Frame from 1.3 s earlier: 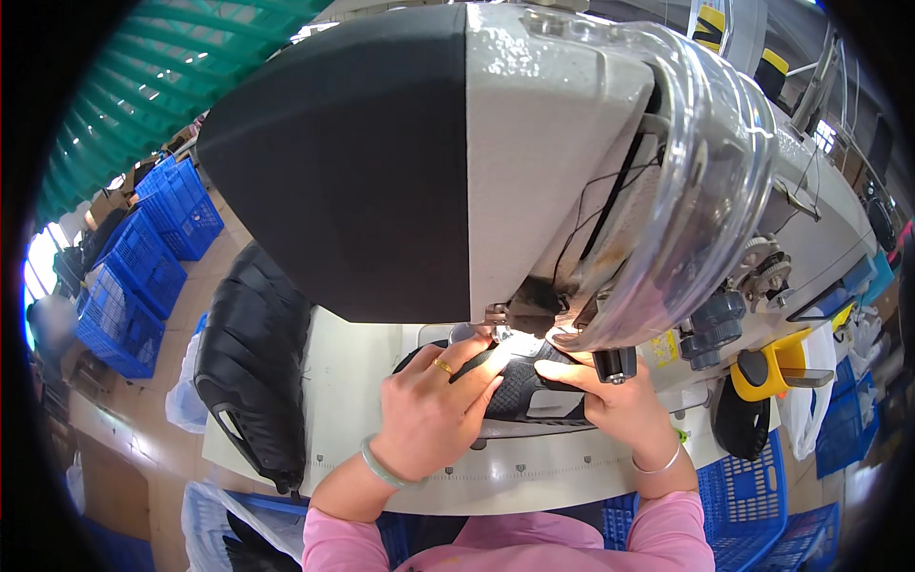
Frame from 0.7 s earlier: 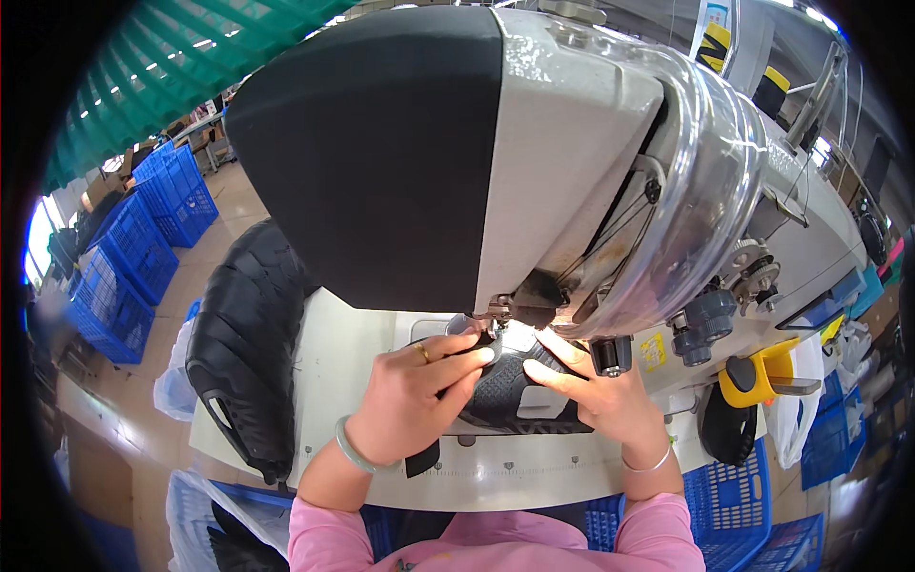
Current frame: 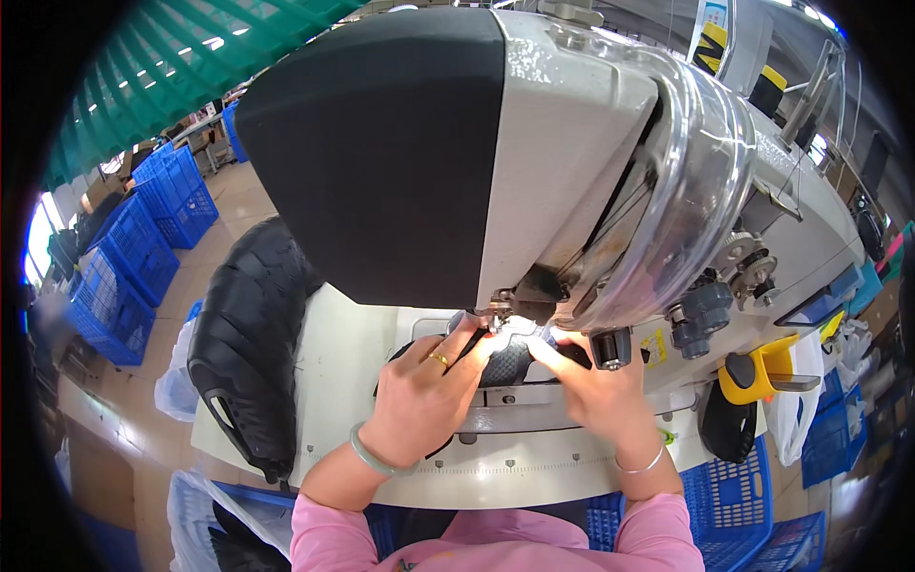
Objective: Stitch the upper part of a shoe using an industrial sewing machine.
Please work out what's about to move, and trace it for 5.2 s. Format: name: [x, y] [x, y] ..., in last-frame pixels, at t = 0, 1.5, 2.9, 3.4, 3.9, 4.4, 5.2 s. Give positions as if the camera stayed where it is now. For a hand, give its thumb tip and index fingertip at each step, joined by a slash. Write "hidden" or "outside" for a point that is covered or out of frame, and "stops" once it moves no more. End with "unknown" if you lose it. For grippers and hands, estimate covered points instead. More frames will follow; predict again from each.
black fabric shoe upper with lining strip: [508, 363] [503, 377] [509, 378] [515, 383] [514, 378] stops
left hand: [468, 369]/[487, 344] [443, 385]/[475, 344] [464, 374]/[487, 349] [471, 375]/[490, 355] [469, 378]/[493, 353] [473, 364]/[486, 348] [469, 377]/[488, 352]
right hand: [574, 373]/[538, 351] [520, 377]/[512, 350] [520, 380]/[510, 363] [528, 401]/[513, 380] [518, 395]/[517, 371] [529, 376]/[516, 361] [531, 379]/[519, 356]

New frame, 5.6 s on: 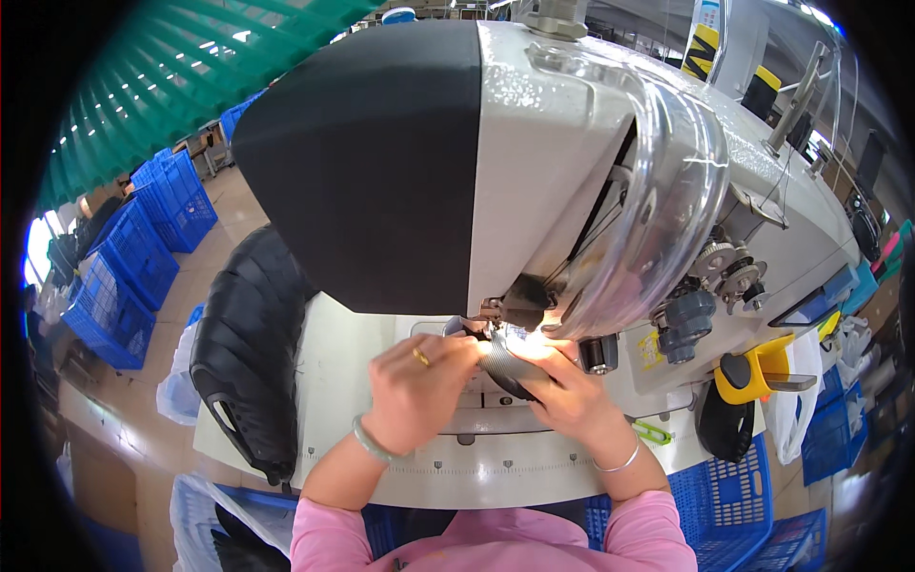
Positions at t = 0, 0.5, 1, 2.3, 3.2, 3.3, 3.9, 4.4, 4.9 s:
black fabric shoe upper with lining strip: [509, 366] [512, 378] [509, 376] [507, 379] [503, 384] [504, 384] [504, 375] [502, 374] [495, 364]
left hand: [467, 362]/[476, 346] [471, 383]/[486, 362] [465, 379]/[482, 357] [466, 375]/[486, 350] [464, 391]/[483, 367] [465, 392]/[483, 366] [464, 377]/[486, 352] [463, 372]/[480, 351] [472, 358]/[478, 339]
right hand: [522, 386]/[509, 361] [520, 396]/[503, 362] [516, 400]/[501, 365] [507, 395]/[498, 369] [517, 410]/[522, 405] [519, 407]/[525, 407] [520, 403]/[530, 408] [524, 403]/[521, 397] [490, 390]/[497, 361]

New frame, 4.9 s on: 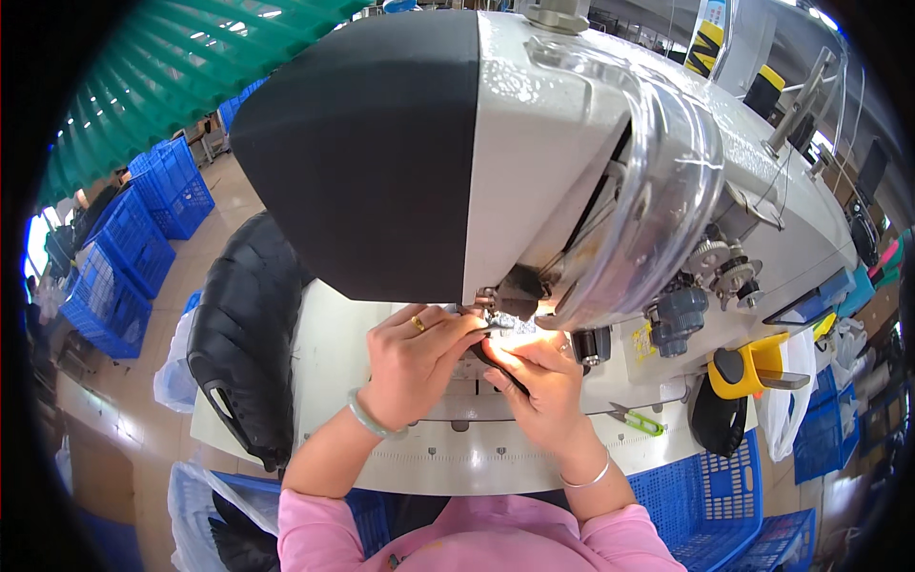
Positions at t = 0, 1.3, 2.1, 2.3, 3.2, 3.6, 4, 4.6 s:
black fabric shoe upper with lining strip: [490, 352] [500, 356] [499, 361] [499, 358] [497, 357] [506, 357] [505, 363] [499, 367]
left hand: [467, 345]/[474, 327] [461, 360]/[477, 338] [462, 365]/[482, 340] [463, 364]/[481, 341] [454, 362]/[474, 341] [462, 359]/[480, 341] [462, 362]/[478, 348] [459, 349]/[475, 338]
right hand: [485, 378]/[492, 349] [498, 388]/[499, 365] [504, 388]/[499, 367] [501, 389]/[497, 362] [496, 383]/[496, 359] [516, 369]/[521, 344] [507, 367]/[510, 350] [507, 364]/[511, 321]

